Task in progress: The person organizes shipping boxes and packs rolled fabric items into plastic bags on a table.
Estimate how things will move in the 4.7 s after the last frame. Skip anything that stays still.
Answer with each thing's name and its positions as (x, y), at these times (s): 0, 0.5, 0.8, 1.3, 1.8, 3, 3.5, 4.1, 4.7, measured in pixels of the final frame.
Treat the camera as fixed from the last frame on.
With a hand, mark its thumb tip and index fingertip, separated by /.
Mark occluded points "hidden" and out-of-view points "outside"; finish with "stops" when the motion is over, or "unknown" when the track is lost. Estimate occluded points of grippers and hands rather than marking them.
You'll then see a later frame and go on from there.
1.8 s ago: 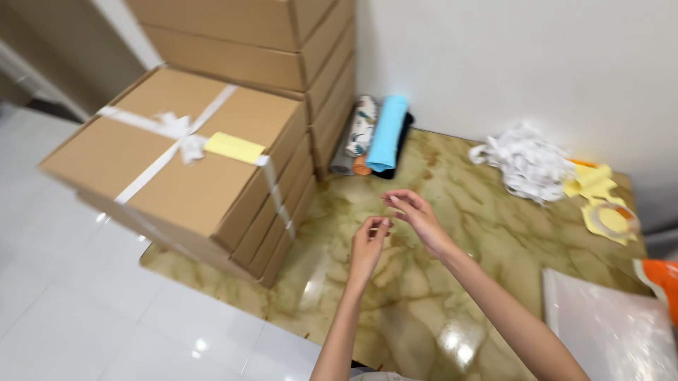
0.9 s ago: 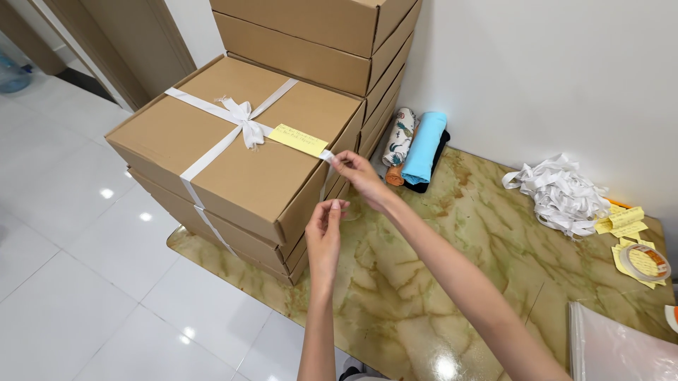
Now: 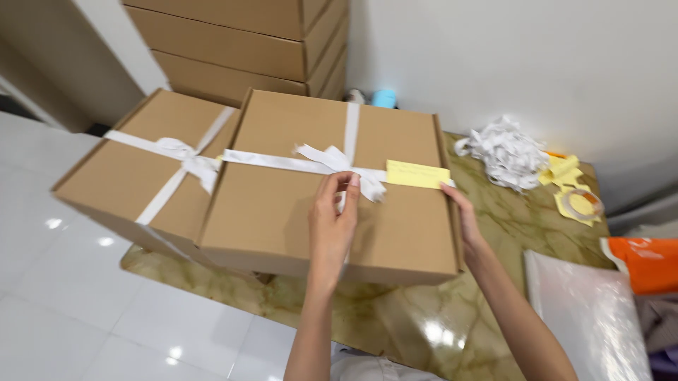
brown cardboard box: (334, 185) (441, 260) (434, 257) (419, 262) stops
white ribbon: (344, 169) (443, 249) (441, 249) (428, 245) (428, 245) (428, 245) (428, 245) (431, 260) (425, 261)
yellow paper note: (417, 175) (508, 262) (494, 261) (476, 259) (473, 273) (558, 177) stops
left hand: (356, 179)/(359, 178) (399, 215)/(404, 218) (394, 223)/(399, 226) (401, 228)/(403, 241) (425, 228)/(423, 238) (422, 201)/(416, 191) (413, 206)/(414, 206) (415, 259)/(414, 257) (409, 255)/(409, 256)
right hand: (438, 187)/(428, 192) (530, 275)/(515, 274) (514, 268)/(502, 267) (486, 267)/(496, 257) (495, 272)/(496, 266) (552, 183)/(561, 186) (536, 207)/(534, 205) (443, 271)/(445, 261) (455, 268)/(462, 268)

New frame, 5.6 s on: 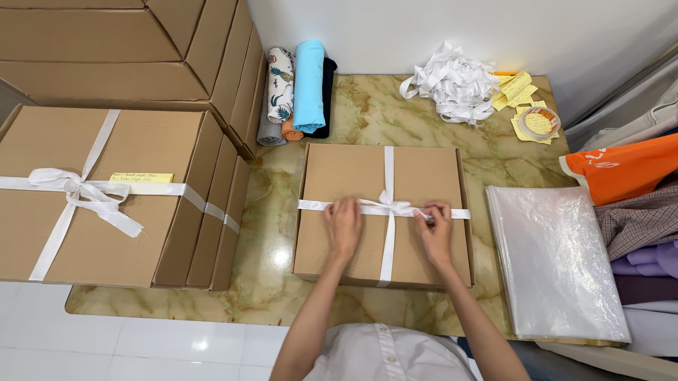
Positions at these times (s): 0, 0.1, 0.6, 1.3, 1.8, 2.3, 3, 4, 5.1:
brown cardboard box: (382, 215) (382, 215) (382, 215) (382, 215) (382, 215) (382, 215) (382, 215) (381, 202) (385, 193)
white ribbon: (390, 208) (388, 208) (385, 200) (378, 197) (346, 199) (351, 202) (337, 206) (342, 257) (360, 292)
left hand: (358, 206)/(359, 205) (330, 201)/(331, 200) (398, 231)/(372, 197) (384, 204)/(383, 203) (351, 150)/(341, 136) (354, 191)/(346, 190) (323, 194)/(315, 195) (301, 225)/(291, 242) (339, 272)/(340, 277)
right hand: (415, 212)/(419, 216) (442, 207)/(447, 210) (395, 191)/(395, 191) (415, 194)/(404, 201) (381, 194)/(377, 194) (399, 200)/(399, 191) (448, 206)/(462, 209) (473, 235)/(474, 245) (399, 278)/(394, 276)

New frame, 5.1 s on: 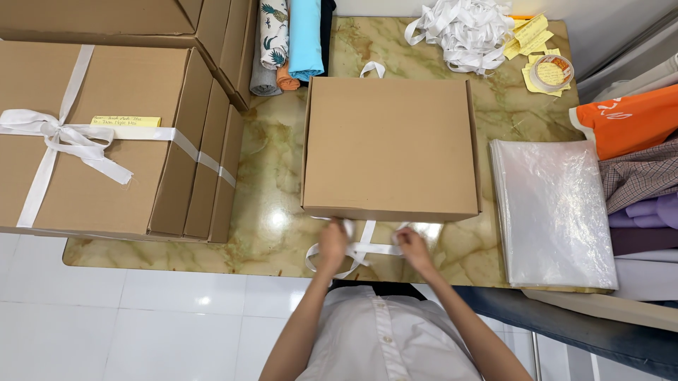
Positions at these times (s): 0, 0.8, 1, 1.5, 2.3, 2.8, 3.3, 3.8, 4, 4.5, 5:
brown cardboard box: (390, 148) (390, 148) (390, 148) (390, 148) (393, 143) (391, 141) (386, 141) (397, 135) (402, 133) (400, 134) (408, 139)
white ribbon: (360, 248) (375, 254) (377, 259) (360, 233) (352, 244) (356, 237) (352, 249) (354, 254) (328, 257) (267, 225) (284, 216)
left hand: (339, 229)/(340, 234) (372, 231)/(366, 224) (365, 231)/(365, 227) (368, 214)/(375, 200) (350, 214)/(352, 218) (363, 207)/(362, 214) (365, 221)/(366, 218) (362, 228)/(368, 219) (338, 236)/(334, 235) (279, 203)/(255, 188) (294, 198)/(293, 196)
right hand: (399, 235)/(394, 233) (382, 224)/(374, 219) (387, 227)/(375, 221) (382, 228)/(370, 199) (368, 217)/(365, 217) (374, 222)/(366, 219) (415, 189)/(410, 214) (424, 174)/(418, 196) (430, 167)/(422, 194) (427, 172)/(418, 197) (435, 181)/(427, 203)

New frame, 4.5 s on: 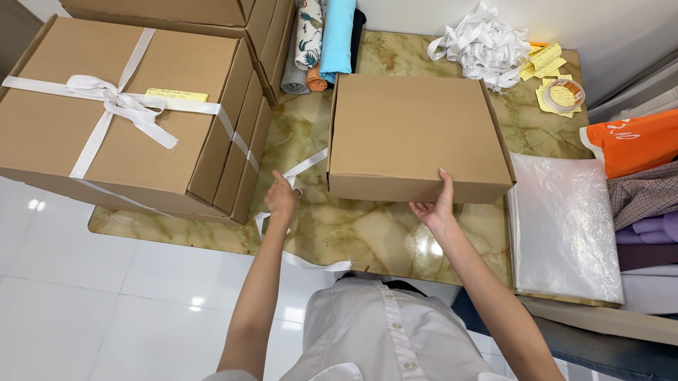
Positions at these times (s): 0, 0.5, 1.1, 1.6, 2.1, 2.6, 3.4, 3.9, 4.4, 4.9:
brown cardboard box: (417, 137) (424, 143) (416, 148) stops
white ribbon: (284, 212) (301, 203) (310, 160) (325, 168) (318, 150) (288, 153) (383, 156) (422, 124) (424, 115) (444, 104)
left hand: (297, 192)/(276, 176) (313, 187)/(311, 187) (329, 137)/(325, 155) (337, 146)/(344, 160) (315, 113)/(321, 133) (274, 107)/(282, 125) (401, 150)/(398, 153) (429, 98)/(428, 101) (434, 82)/(430, 92) (462, 70)/(458, 80)
right hand: (442, 170)/(429, 198) (448, 180)/(437, 205) (419, 180)/(424, 204) (360, 178)/(388, 134) (312, 183)/(316, 154) (301, 193)/(302, 192) (410, 134)/(411, 128) (420, 153)/(422, 145) (407, 156)/(411, 141) (432, 136)/(443, 122)

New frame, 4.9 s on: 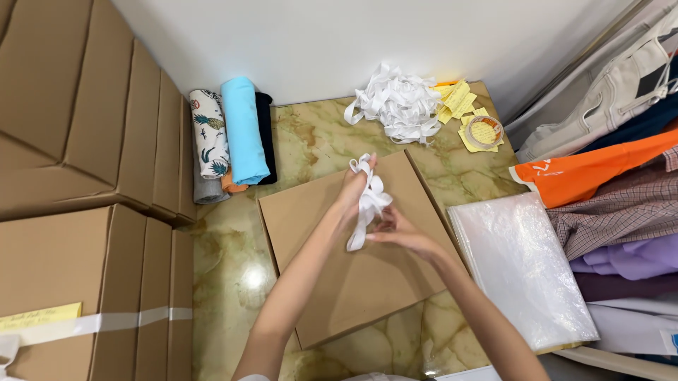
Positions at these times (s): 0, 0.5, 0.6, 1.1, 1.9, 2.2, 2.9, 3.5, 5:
brown cardboard box: (358, 247) (358, 247) (358, 247) (358, 248) (356, 257) (355, 247) (370, 247) (369, 232) (349, 166)
white ribbon: (369, 201) (392, 186) (393, 177) (413, 81) (402, 98) hidden hidden hidden hidden
left hand: (376, 156)/(376, 164) (411, 190)/(407, 191) (406, 181)/(403, 183) (407, 97)/(402, 73) (397, 135)/(388, 111) (341, 179)/(331, 166) (290, 237)/(279, 214) (286, 212)/(280, 195) (223, 139)/(237, 140)
right hand: (366, 239)/(374, 207) (405, 177)/(404, 173) (406, 164)/(404, 158) (412, 181)/(413, 180) (419, 192)/(420, 193) (422, 235)/(439, 239) (461, 275)/(451, 273) (451, 255)/(460, 276) (457, 118)/(445, 117)

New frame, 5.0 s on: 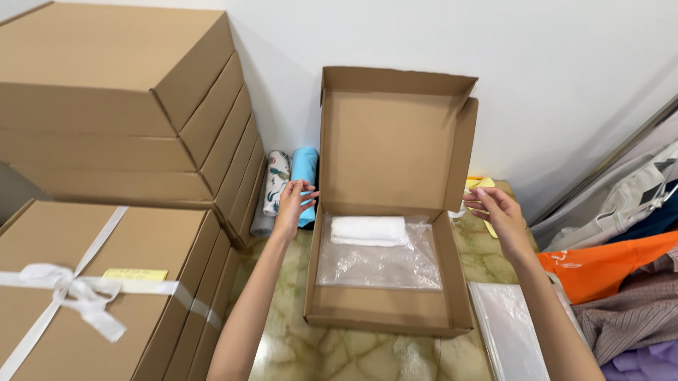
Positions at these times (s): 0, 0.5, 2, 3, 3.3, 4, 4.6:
brown cardboard box: (390, 217) (392, 221) (397, 216) (391, 218) (388, 218) (385, 228) (392, 237)
clear plastic bag with white fabric roll: (378, 252) (378, 252) (331, 237) (259, 309) stops
left hand: (300, 180)/(308, 184) (344, 293)/(340, 287) (296, 238)/(299, 236) (287, 265)/(283, 262) (316, 209)/(308, 210) (317, 218)/(318, 227) (322, 184)/(310, 184)
right hand: (480, 191)/(471, 190) (445, 308)/(446, 289) (443, 304)/(445, 302) (443, 304)/(446, 303) (442, 310)/(447, 309) (441, 314)/(450, 315) (473, 205)/(511, 194)

